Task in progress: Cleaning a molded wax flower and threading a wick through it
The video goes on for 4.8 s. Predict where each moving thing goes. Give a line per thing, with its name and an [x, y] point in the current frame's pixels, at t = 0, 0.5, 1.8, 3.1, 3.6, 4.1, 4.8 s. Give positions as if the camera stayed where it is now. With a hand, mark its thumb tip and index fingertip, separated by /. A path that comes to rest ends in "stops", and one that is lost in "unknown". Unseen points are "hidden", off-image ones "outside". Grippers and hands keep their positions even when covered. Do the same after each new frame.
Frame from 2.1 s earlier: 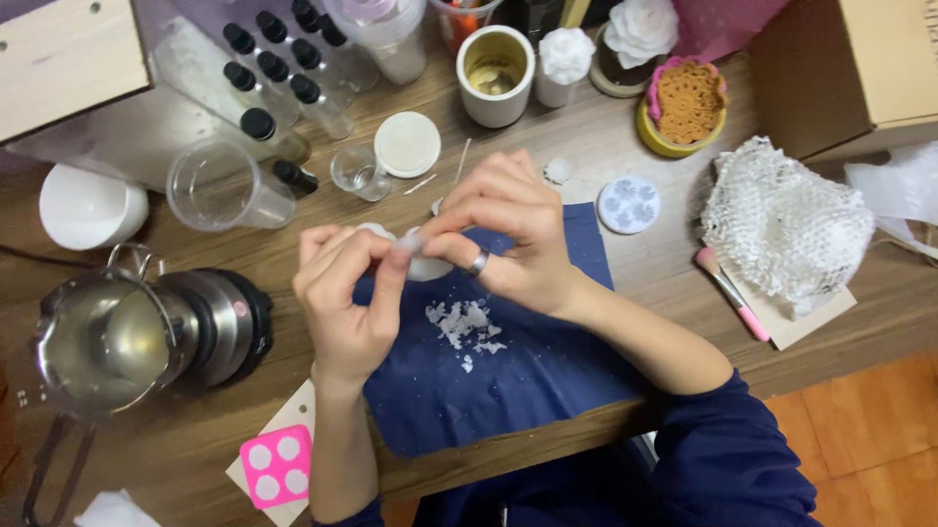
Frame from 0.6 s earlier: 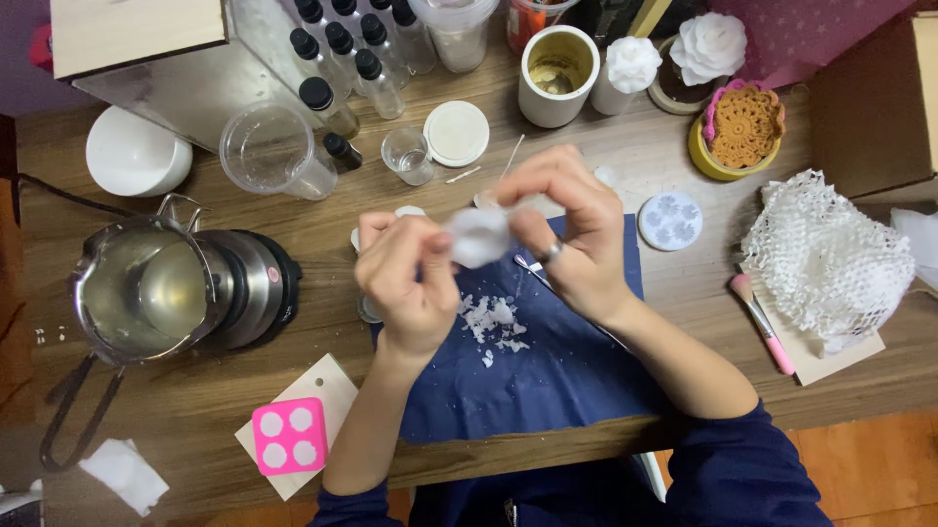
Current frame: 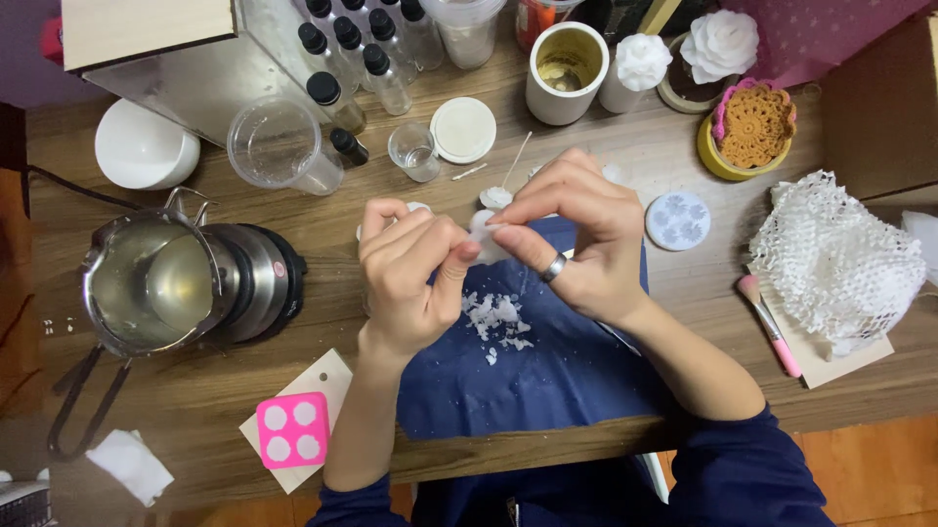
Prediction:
small translucent silicone mold with white wax flower: [488, 239] [473, 224] [479, 239] [475, 229] [494, 253] [501, 259] [482, 224]
left hand: [473, 240]/[457, 266] [444, 227]/[453, 250] [460, 234]/[451, 266] [441, 236]/[442, 257] [476, 244]/[452, 274] [487, 243]/[477, 263] [461, 230]/[452, 236]
right hand: [493, 229]/[497, 225] [482, 238]/[501, 205] [486, 230]/[498, 228] [485, 236]/[496, 209] [493, 230]/[503, 233] [484, 241]/[490, 238] [497, 226]/[510, 214]

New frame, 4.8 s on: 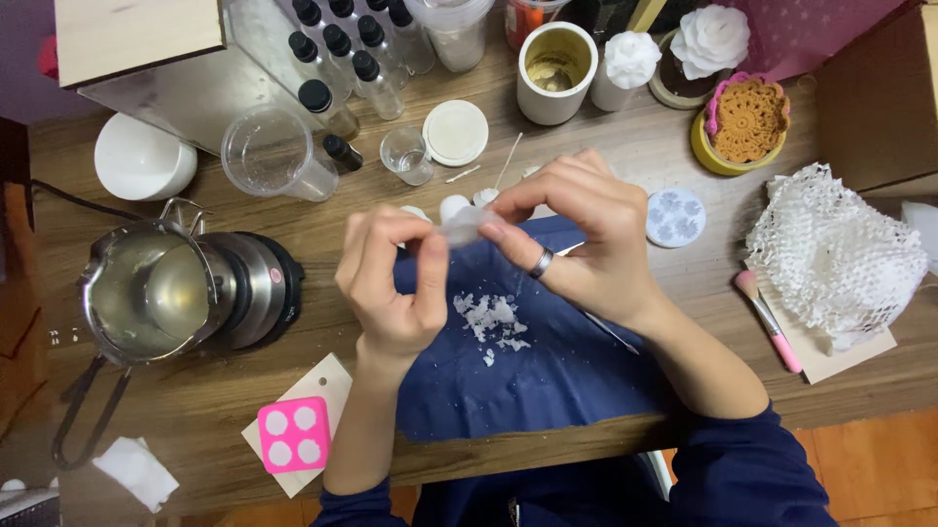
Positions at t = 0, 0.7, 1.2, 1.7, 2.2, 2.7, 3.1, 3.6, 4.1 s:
small translucent silicone mold with white wax flower: [465, 227] [473, 262] [480, 267] [452, 230] [463, 247] [475, 239] [477, 239] [485, 244] [482, 231]
left hand: [443, 234]/[435, 240] [467, 249]/[453, 261] [477, 246]/[468, 256] [436, 217]/[444, 219] [446, 226]/[449, 242] [457, 232]/[456, 236] [461, 233]/[461, 235] [474, 240]/[459, 243] [476, 228]/[452, 243]
right hand: [479, 229]/[492, 216] [476, 242]/[489, 247] [473, 248]/[483, 252] [472, 230]/[483, 229] [472, 238]/[481, 246] [488, 228]/[497, 232] [486, 221]/[495, 224] [493, 212]/[498, 223] [472, 232]/[493, 220]

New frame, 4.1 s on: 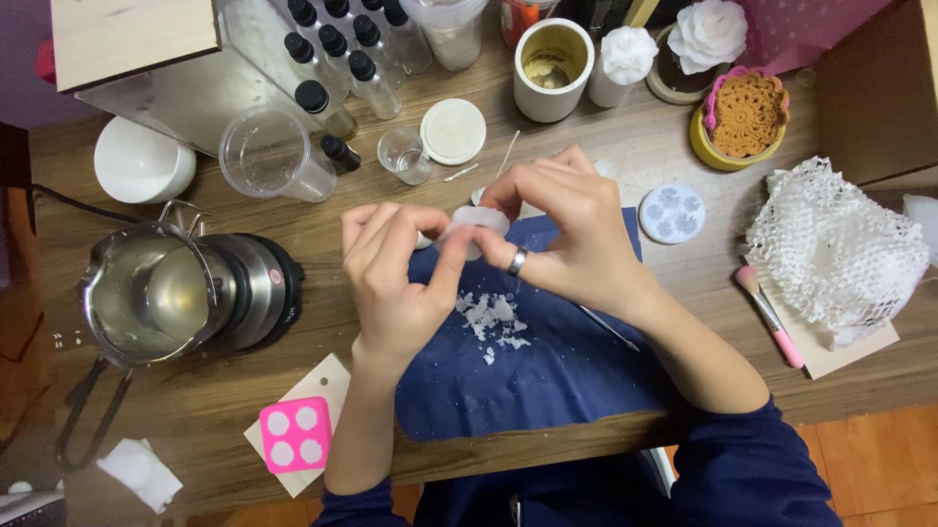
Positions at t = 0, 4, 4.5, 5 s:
small translucent silicone mold with white wax flower: [476, 228] [552, 244] [532, 339] [493, 345]
right hand: [466, 229]/[488, 217] [543, 250]/[496, 221] [538, 339]/[534, 330] [501, 351]/[502, 337]

